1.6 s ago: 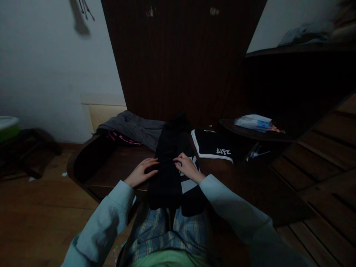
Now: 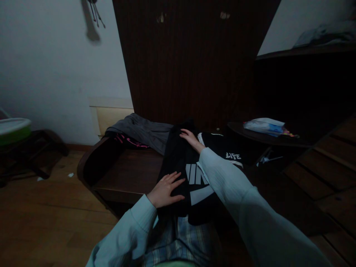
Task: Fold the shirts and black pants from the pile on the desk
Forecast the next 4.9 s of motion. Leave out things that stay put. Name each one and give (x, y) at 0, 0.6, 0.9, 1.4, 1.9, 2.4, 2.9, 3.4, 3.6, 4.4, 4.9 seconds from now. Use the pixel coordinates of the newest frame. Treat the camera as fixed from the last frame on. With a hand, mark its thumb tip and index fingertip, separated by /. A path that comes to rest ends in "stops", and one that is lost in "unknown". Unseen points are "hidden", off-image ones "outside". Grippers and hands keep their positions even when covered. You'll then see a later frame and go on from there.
left hand: (183, 200)/(186, 180) (166, 148)/(165, 150) (166, 147)/(166, 149) (167, 148)/(164, 148) (165, 148)/(163, 150) (165, 148)/(163, 148) (166, 151)/(169, 148) (171, 173)/(171, 160) (164, 188)/(164, 180) (187, 170)/(189, 168) (187, 174)/(186, 173)
right hand: (180, 135)/(179, 131) (183, 150)/(183, 147) (184, 150)/(183, 146) (183, 150)/(182, 146) (183, 151)/(181, 148) (182, 151)/(182, 147) (182, 151)/(181, 147) (183, 152)/(181, 148) (184, 152)/(181, 148) (185, 151)/(183, 147) (185, 151)/(189, 154)

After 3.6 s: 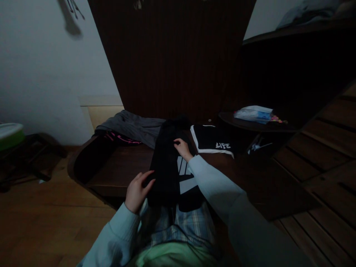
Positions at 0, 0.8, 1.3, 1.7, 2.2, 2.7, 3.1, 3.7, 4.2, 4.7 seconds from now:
left hand: (154, 181)/(155, 173) (178, 163)/(180, 160) (178, 166)/(177, 166) (179, 166)/(177, 166) (178, 164)/(177, 166) (177, 163)/(176, 166) (181, 175)/(177, 177) (179, 177)/(176, 179) (176, 175)/(182, 169) (172, 174)/(176, 173)
right hand: (175, 145)/(173, 142) (176, 144)/(175, 141) (176, 144)/(180, 147) (175, 150)/(179, 152) (177, 150)/(178, 153) (178, 146)/(178, 150) (177, 147)/(177, 151) (178, 146)/(178, 150) (182, 138)/(178, 140) (190, 144)/(188, 143)

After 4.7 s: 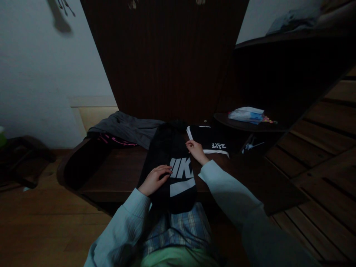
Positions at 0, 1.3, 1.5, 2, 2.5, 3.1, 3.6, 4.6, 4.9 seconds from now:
black Nike shirt: (170, 167) (174, 169) (174, 170) (173, 168) (172, 166) (171, 168) (172, 178) (172, 183) (173, 185)
left hand: (169, 176)/(173, 175) (176, 162)/(175, 153) (177, 163)/(176, 153) (177, 163)/(175, 154) (175, 160)/(176, 153) (143, 207)/(142, 204) (150, 221)/(151, 212) (147, 229)/(144, 216) (148, 246)/(147, 234)
right hand: (187, 145)/(184, 144) (182, 147)/(180, 145) (181, 134)/(183, 132) (174, 121)/(174, 120) (182, 183)/(178, 174) (201, 209)/(198, 202) (195, 217)/(197, 204) (202, 234)/(202, 211) (207, 251)/(205, 245)

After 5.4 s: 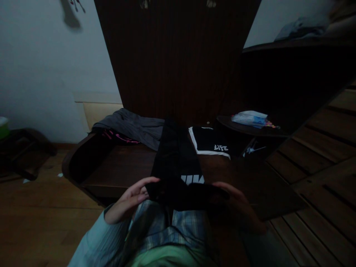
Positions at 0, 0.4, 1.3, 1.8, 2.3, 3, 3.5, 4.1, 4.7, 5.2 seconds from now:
black Nike shirt: (177, 168) (177, 158) (177, 157) (177, 157) (177, 158) (177, 163) (178, 171) (178, 172) (171, 171) (173, 170)
left hand: (145, 195)/(156, 180) (161, 149)/(162, 151) (152, 167)/(148, 159) (156, 174)/(155, 164) (154, 173)/(155, 168) (153, 182)/(156, 183) (159, 169)/(160, 162) (164, 157)/(166, 152) (156, 163)/(162, 156) (177, 164)/(177, 162)
right hand: (221, 193)/(212, 185) (200, 152)/(204, 156) (206, 170)/(206, 166) (202, 178)/(201, 168) (201, 174)/(201, 168) (202, 182)/(197, 181) (203, 167)/(202, 160) (197, 161)/(194, 156) (188, 151)/(187, 147) (176, 140)/(179, 142)

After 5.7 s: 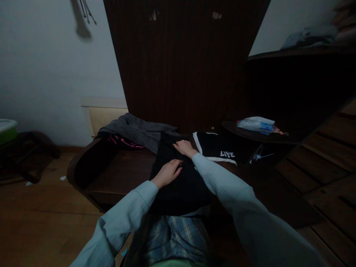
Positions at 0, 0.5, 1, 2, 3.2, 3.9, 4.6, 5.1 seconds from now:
black Nike shirt: (180, 177) (181, 176) (181, 177) (179, 177) (180, 176) (174, 178) (172, 181) (171, 182)
left hand: (182, 169)/(184, 167) (181, 171)/(182, 170) (181, 172)/(182, 171) (185, 172)/(189, 167) (169, 163)/(172, 165) (153, 160)/(161, 154) (157, 157)/(162, 153) (161, 163)/(164, 157)
right hand: (174, 144)/(177, 146) (182, 138)/(180, 137) (181, 137)/(179, 135) (182, 142)/(183, 140) (193, 167)/(190, 164) (203, 165)/(195, 159) (192, 163)/(190, 162) (196, 175)/(189, 174)

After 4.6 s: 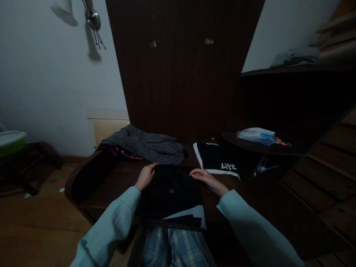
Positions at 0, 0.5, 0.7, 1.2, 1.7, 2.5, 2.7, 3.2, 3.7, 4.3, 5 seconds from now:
black Nike shirt: (171, 195) (170, 197) (168, 197) (176, 188) (176, 190) (177, 190) (176, 192) (176, 194) (177, 193) stops
left hand: (156, 169)/(161, 164) (159, 175)/(163, 169) (159, 176)/(163, 175) (152, 173)/(152, 165) (150, 205)/(148, 191) (151, 199)/(150, 187) (146, 201)/(148, 190) (147, 208)/(149, 198) (148, 210)/(150, 199) (153, 203)/(158, 189) (154, 177)/(156, 178)
right hand: (191, 176)/(189, 175) (195, 190)/(189, 188) (197, 193)/(191, 192) (200, 173)/(198, 172) (203, 205)/(207, 207) (205, 199)/(211, 206) (206, 204)/(212, 211) (205, 208)/(215, 220) (205, 213)/(209, 218) (205, 207)/(200, 194) (205, 172)/(202, 171)

